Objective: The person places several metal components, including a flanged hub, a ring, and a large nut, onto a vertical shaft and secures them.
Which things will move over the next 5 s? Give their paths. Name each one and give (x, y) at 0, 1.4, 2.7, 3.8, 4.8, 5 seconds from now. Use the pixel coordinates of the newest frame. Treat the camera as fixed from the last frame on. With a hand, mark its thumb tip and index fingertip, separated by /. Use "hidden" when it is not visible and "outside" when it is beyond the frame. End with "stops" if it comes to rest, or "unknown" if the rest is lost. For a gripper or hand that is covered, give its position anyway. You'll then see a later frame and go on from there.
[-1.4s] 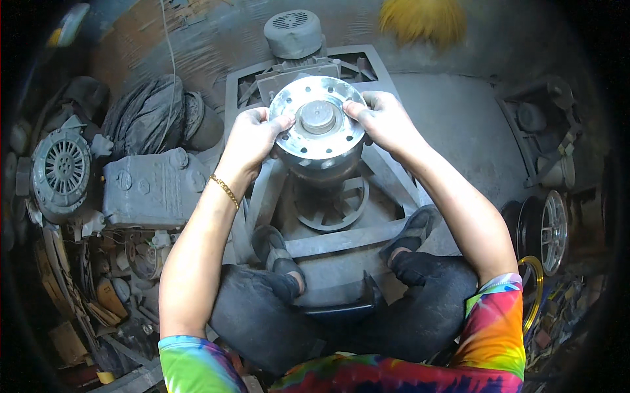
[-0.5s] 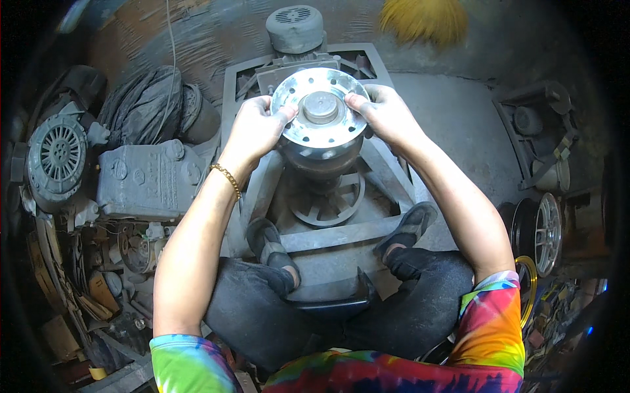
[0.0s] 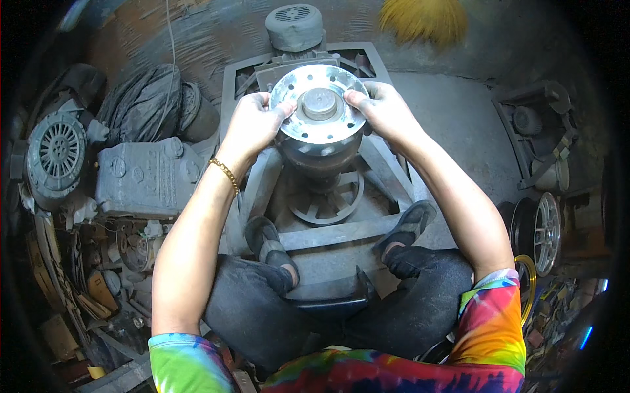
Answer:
shiny chrome flanged hub with bolt holes: (319, 104) (319, 103) (321, 102) (214, 217) hidden hidden
left hand: (296, 104)/(289, 109) (298, 102)/(292, 106) (300, 101)/(293, 105) (204, 229)/(202, 224) (224, 195)/(202, 183) (327, 150)/(316, 80)
right hand: (349, 95)/(349, 105) (348, 92)/(350, 102) (349, 93)/(350, 100) (399, 195)/(398, 182) (464, 258)/(459, 243) (420, 238)/(412, 224)

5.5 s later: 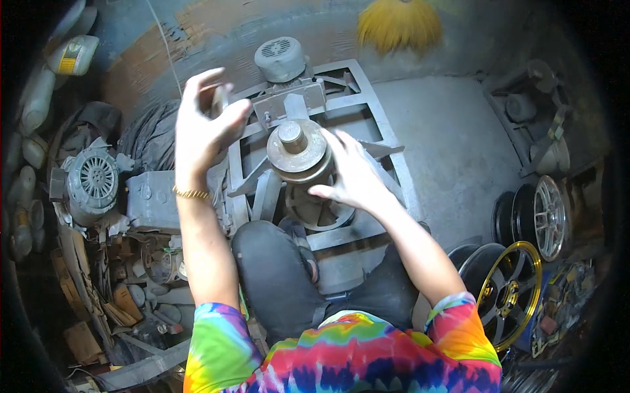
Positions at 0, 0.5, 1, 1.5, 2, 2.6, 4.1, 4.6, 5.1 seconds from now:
small metal spacer ring: (222, 100) (290, 193) (324, 237) (324, 237) hidden hidden hidden hidden hidden
large grey metal washer: (296, 148) (296, 148) (296, 148) (273, 114) (327, 232) (328, 240) hidden hidden hidden
brown abrasive disc: (298, 164) hidden hidden hidden hidden hidden (490, 172) (586, 114) (557, 45)
left hand: (251, 110)/(230, 79) (326, 246)/(332, 231) (271, 182)/(267, 171) (252, 82)/(261, 87) (330, 222)/(324, 208) (327, 237)/(319, 227) (504, 137)/(491, 133) unknown
right hand: (320, 190)/(328, 132) (302, 172)/(280, 107) (317, 188)/(332, 116) (297, 156)/(312, 76) (335, 259)/(357, 215) (336, 263)/(342, 225) (507, 203)/(493, 194) (595, 155)/(581, 147) (572, 75)/(561, 74)

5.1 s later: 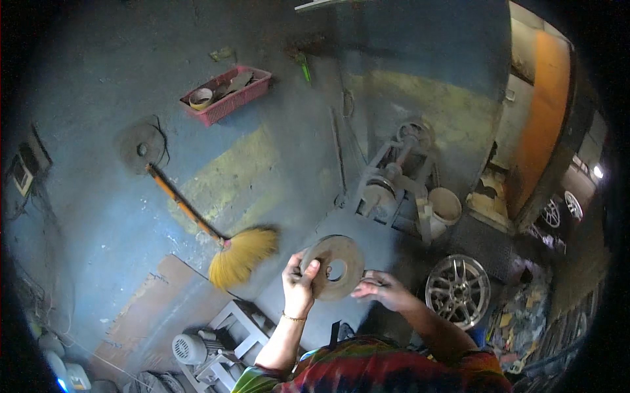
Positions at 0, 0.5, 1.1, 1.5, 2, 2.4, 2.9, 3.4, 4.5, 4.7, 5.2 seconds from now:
brown abrasive disc: (333, 267) (319, 165) (272, 61) (258, 69) (258, 69) hidden hidden hidden hidden hidden hidden
left hand: (316, 265)/(313, 254) (323, 158)/(315, 152) (296, 161)/(287, 157) (299, 207)/(291, 208) (324, 302)/(318, 308) (383, 356)/(380, 366) outside outside unknown
right hand: (363, 286)/(357, 278) (330, 161)/(319, 170) (265, 53)/(280, 52) (262, 76)/(279, 63) (327, 253)/(331, 253) (303, 290)/(291, 288) (308, 347)/(304, 345) outside (344, 392)/(346, 386) outside outside

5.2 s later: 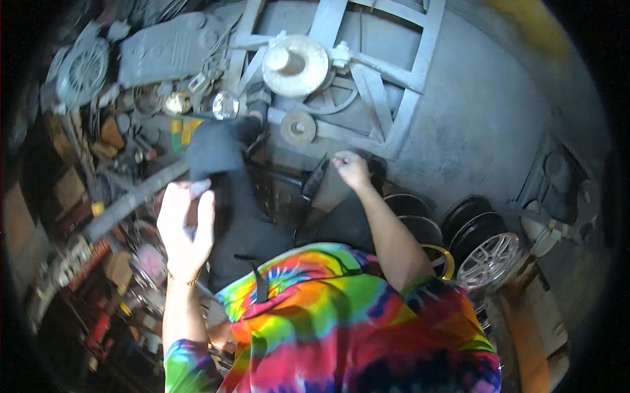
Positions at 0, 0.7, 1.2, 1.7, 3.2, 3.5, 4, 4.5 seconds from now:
large grey metal washer: (297, 128) (300, 130) (283, 78) (276, 66) stops
large steel hex nut: hidden hidden hidden hidden hidden (223, 32) (283, 45) (297, 42)
left hand: (202, 196)/(200, 186) (162, 93)/(165, 82) (224, 107)/(241, 69) (231, 27)/(239, 17) unknown
right hand: (334, 159)/(336, 154) (305, 129)/(317, 121) (268, 90)/(305, 74) (344, 61)/(364, 66) (300, 145)/(307, 151) (276, 87)/(300, 52) (272, 67)/(315, 31) (277, 67)/(321, 18)

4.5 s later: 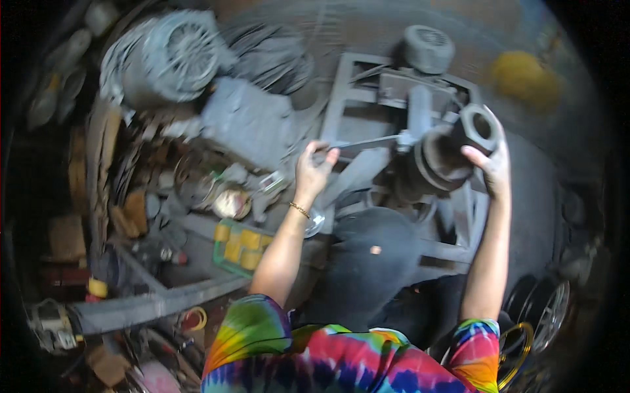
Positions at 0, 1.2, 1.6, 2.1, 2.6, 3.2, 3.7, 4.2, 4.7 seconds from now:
large steel hex nut: (474, 130) (476, 133) (474, 133) (470, 134) (468, 136) (465, 138) stops
left hand: (338, 161)/(323, 141) (281, 192)/(269, 181) (278, 194)/(268, 183) (278, 195)/(267, 182) (277, 195)/(267, 182) (278, 196)/(267, 180) (281, 211)/(268, 189) (287, 219)/(274, 198) (288, 219)/(275, 198)
right hand: (464, 150)/(485, 112) (466, 151)/(482, 122) (459, 150)/(478, 119) (454, 151)/(475, 120) (453, 154)/(472, 122) (451, 157)/(470, 124) stops

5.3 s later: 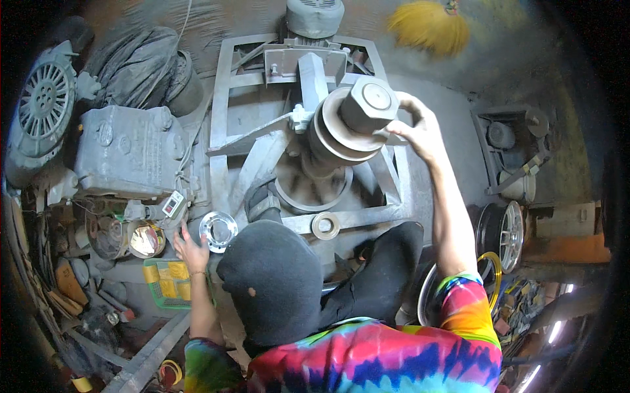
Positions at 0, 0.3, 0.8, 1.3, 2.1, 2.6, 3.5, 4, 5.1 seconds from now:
large steel hex nut: (370, 105) (365, 104) (361, 100) (361, 101) (363, 101) (361, 113) (356, 111) (354, 107) (343, 92)
left hand: (202, 238)/(180, 222) (200, 237)/(178, 221) (206, 230)/(184, 214) (207, 231)/(186, 215) (207, 233)/(186, 220) (198, 224)/(177, 209) (308, 104)/(301, 101) (330, 93)/(335, 95) (225, 162)/(227, 158)
right hand: (386, 131)/(397, 91) (419, 140)/(445, 85) (342, 125)/(375, 80) (338, 120)/(380, 82) (352, 128)/(365, 76) (368, 140)/(353, 78) (360, 134)/(346, 84) (350, 129)/(344, 85) (338, 223)/(347, 212)

